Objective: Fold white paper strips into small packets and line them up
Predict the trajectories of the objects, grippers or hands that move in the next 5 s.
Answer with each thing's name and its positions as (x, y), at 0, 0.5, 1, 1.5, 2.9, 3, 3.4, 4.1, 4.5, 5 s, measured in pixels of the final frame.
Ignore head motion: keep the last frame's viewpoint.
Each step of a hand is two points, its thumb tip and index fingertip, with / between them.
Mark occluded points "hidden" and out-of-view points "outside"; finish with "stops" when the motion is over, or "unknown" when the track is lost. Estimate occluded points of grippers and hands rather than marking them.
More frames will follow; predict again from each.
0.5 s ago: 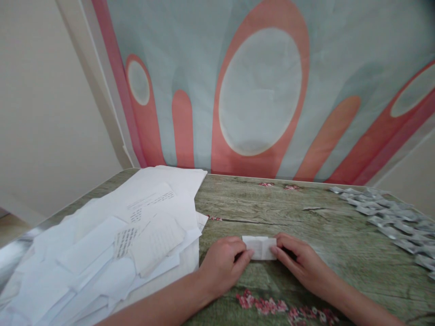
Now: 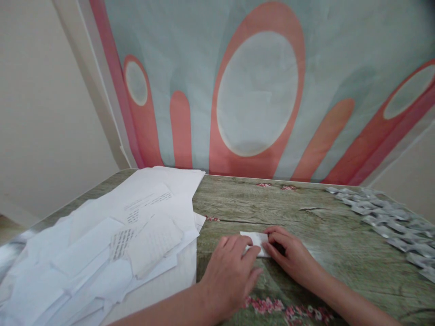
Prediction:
right hand: (266, 244)/(269, 253) (268, 242)/(263, 229) (269, 246)/(260, 229) (267, 248)/(257, 236) (264, 264)/(252, 252) (263, 267)/(250, 252) (261, 269)/(248, 254) (269, 265)/(258, 260) (266, 265)/(255, 258) (265, 264)/(257, 260)

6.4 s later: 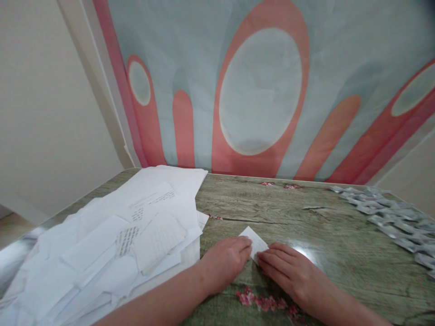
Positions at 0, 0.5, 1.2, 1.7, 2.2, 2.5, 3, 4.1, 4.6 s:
left hand: (249, 257)/(254, 252) (250, 259)/(256, 256) (249, 252)/(252, 254) (248, 254)/(251, 255) (249, 261)/(257, 251) (250, 266)/(254, 251) (251, 267)/(255, 252) (255, 272)/(255, 253) (255, 271)/(255, 251)
right hand: (272, 274)/(257, 268) (275, 265)/(261, 258) (267, 259)/(259, 256) (261, 247)/(262, 257) (261, 246)/(264, 253) (261, 245)/(265, 253) (261, 245)/(265, 251) (260, 247)/(262, 245) (264, 246)/(265, 233)

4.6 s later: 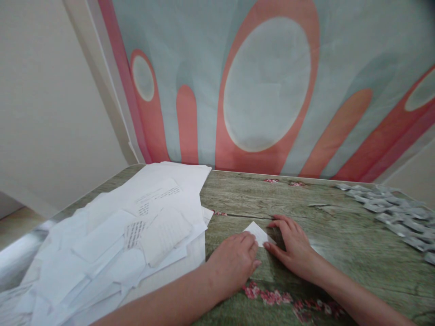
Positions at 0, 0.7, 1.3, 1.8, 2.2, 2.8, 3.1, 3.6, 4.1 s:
left hand: (260, 266)/(260, 246) (262, 267)/(259, 245) (263, 268)/(259, 243) (262, 264)/(256, 245) (248, 248)/(252, 238) (245, 240)/(250, 234) (243, 243)/(251, 236) (241, 241)/(251, 237) (246, 244)/(251, 239)
right hand: (268, 242)/(270, 229) (274, 247)/(260, 239) (269, 254)/(259, 244) (269, 254)/(260, 243) (270, 254)/(259, 241) (268, 255)/(255, 243) (269, 255)/(255, 243) (273, 253)/(256, 244) (273, 255)/(258, 245)

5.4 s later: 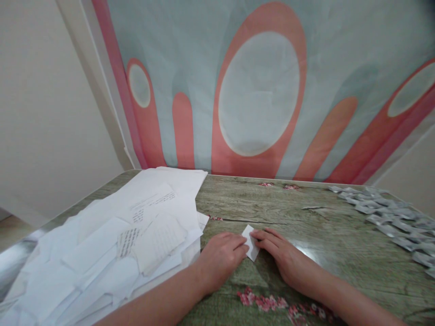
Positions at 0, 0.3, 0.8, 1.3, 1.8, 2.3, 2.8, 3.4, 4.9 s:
left hand: (246, 254)/(249, 251) (249, 260)/(252, 258) (249, 260)/(255, 255) (254, 257)/(254, 252) (247, 244)/(249, 245) (247, 245)/(250, 239) (248, 262)/(252, 252) (251, 270)/(255, 249) (248, 252)/(247, 252)
right hand: (278, 257)/(254, 249) (281, 259)/(254, 249) (266, 252)/(252, 250) (262, 248)/(258, 251) (263, 250)/(255, 248) (277, 258)/(252, 250) (276, 259)/(251, 251) (279, 259)/(253, 249) (274, 265)/(249, 259)

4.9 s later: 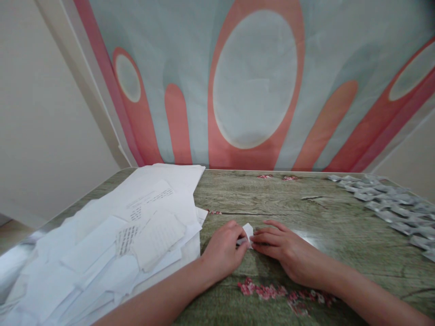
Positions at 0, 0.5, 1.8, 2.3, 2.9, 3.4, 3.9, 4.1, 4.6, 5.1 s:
left hand: (247, 244)/(247, 244) (244, 242)/(250, 238) (253, 267)/(248, 239) (252, 258)/(250, 232) (250, 259)/(249, 231) (255, 264)/(249, 233) (247, 263)/(241, 235) (247, 260)/(238, 233) (257, 267)/(252, 242) (256, 261)/(255, 243)
right hand: (273, 255)/(249, 251) (274, 257)/(249, 251) (262, 259)/(244, 248) (266, 253)/(248, 242) (266, 254)/(247, 240) (263, 254)/(246, 239) (262, 255)/(247, 242) (261, 254)/(247, 241) (262, 242)/(249, 237) (259, 237)/(252, 225)

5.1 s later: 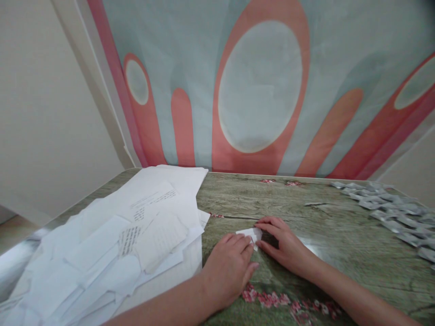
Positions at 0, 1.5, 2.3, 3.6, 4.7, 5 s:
right hand: (262, 242)/(255, 230) (262, 239)/(263, 230) stops

